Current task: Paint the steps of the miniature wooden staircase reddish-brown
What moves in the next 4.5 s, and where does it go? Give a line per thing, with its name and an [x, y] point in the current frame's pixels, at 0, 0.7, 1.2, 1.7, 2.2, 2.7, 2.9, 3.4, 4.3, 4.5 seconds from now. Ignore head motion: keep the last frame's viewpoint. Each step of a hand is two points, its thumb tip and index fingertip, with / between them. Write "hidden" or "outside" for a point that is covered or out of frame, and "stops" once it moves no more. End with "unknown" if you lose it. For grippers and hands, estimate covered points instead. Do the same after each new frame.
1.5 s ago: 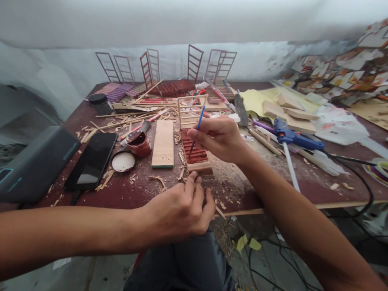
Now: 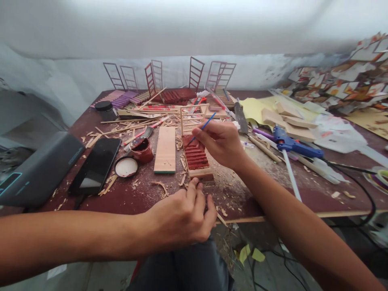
thin blue paintbrush: [201, 129] [203, 126] [203, 124] [203, 126] [204, 124] [211, 120] [207, 124] [204, 126] [201, 130] [199, 131]
right hand: [194, 130]/[201, 144] [196, 125]/[200, 138] [197, 124]/[201, 137] [196, 125]/[198, 136] [197, 124]/[200, 135] [204, 118]/[211, 134] [202, 121]/[213, 137] [198, 125]/[202, 138] [194, 129]/[202, 143] [192, 132]/[198, 143]

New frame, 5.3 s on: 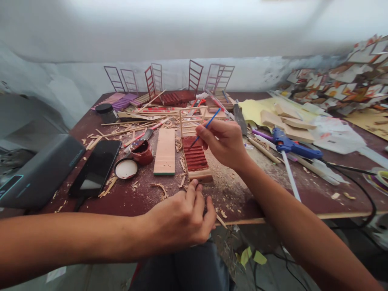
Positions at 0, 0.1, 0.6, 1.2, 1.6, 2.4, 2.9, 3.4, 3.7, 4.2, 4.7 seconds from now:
thin blue paintbrush: [205, 129] [200, 133] [198, 135] [204, 134] [198, 141] [213, 125] [155, 116] [151, 117] [224, 97] [209, 135] [201, 141]
left hand: [208, 218]/[210, 198] [208, 218]/[210, 198] [207, 218]/[209, 198] [207, 219]/[210, 199] [206, 219]/[209, 199] [206, 217]/[210, 198] [206, 211]/[209, 195] [205, 210]/[208, 193] [205, 212]/[209, 195] [206, 217]/[210, 198] [205, 217]/[209, 198]
right hand: [196, 129]/[202, 144] [194, 131]/[202, 145] [192, 135]/[202, 148] [196, 133]/[218, 146] [189, 146]/[214, 152] [203, 125]/[212, 142] [142, 126]/[148, 134] [140, 130]/[149, 136] [215, 93]/[217, 112] [199, 139]/[222, 150] [193, 146]/[217, 153]

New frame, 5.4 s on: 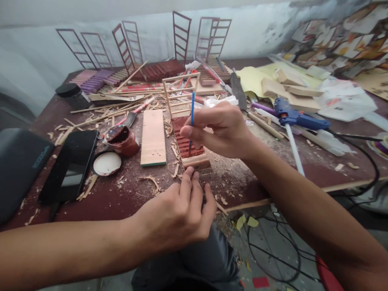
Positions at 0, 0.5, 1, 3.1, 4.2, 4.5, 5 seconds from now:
thin blue paintbrush: [192, 124] [193, 126] [207, 127] [211, 112] [212, 120] stops
right hand: [181, 131]/[200, 142] [181, 133]/[200, 142] [189, 136]/[217, 140] [197, 125]/[229, 124] [191, 131]/[222, 136] [197, 129]/[230, 132] [196, 133]/[231, 135]

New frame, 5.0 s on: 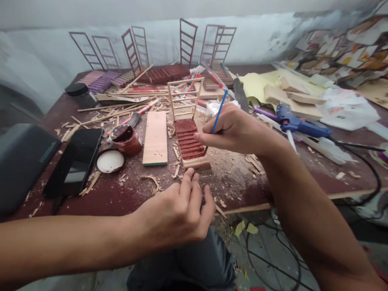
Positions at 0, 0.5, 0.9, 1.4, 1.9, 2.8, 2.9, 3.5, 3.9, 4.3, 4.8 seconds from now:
thin blue paintbrush: [215, 124] [217, 127] [211, 131] [212, 132] [206, 135] [213, 87] [184, 86] [138, 99] [250, 103] [253, 119] [245, 125]
right hand: [198, 135]/[232, 139] [192, 136]/[223, 143] [194, 139]/[227, 141] [195, 137]/[228, 142] [185, 141]/[215, 149] [178, 94]/[196, 108] [150, 101]/[172, 113] [119, 111]/[141, 120] [215, 112]/[232, 126] [222, 127]/[245, 137] [215, 132]/[239, 142]

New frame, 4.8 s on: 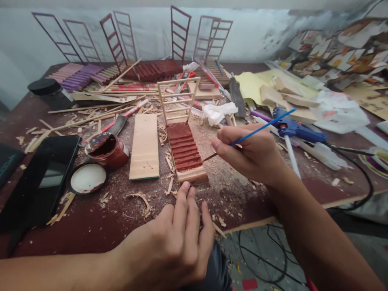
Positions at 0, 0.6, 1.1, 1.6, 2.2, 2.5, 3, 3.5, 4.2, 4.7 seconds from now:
thin blue paintbrush: [247, 137] [244, 133] [241, 131] [247, 151] [245, 148] [244, 155] [244, 161] [242, 162] [243, 160] [259, 141]
right hand: [213, 143]/[240, 156] [212, 142]/[240, 153] [212, 140]/[236, 152] [208, 156]/[236, 163] [206, 155]/[234, 164] [198, 163]/[221, 170] [197, 167]/[213, 173] [197, 167]/[217, 175] [197, 164]/[218, 173] [211, 146]/[236, 160]

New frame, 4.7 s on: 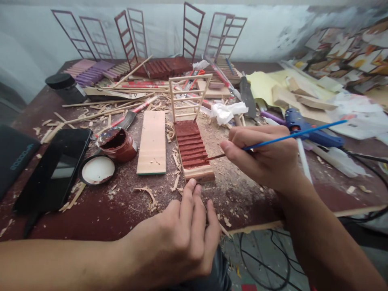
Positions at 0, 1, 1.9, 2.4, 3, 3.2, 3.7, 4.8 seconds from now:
thin blue paintbrush: [273, 141] [275, 137] [264, 139] [269, 141] [258, 135] [260, 131] [266, 133] [245, 140]
right hand: [221, 145]/[246, 160] [226, 139]/[250, 158] [225, 141]/[254, 161] [220, 145]/[246, 163] [224, 141]/[248, 159] [228, 139]/[255, 156] [227, 140]/[256, 157] [214, 147]/[237, 161]

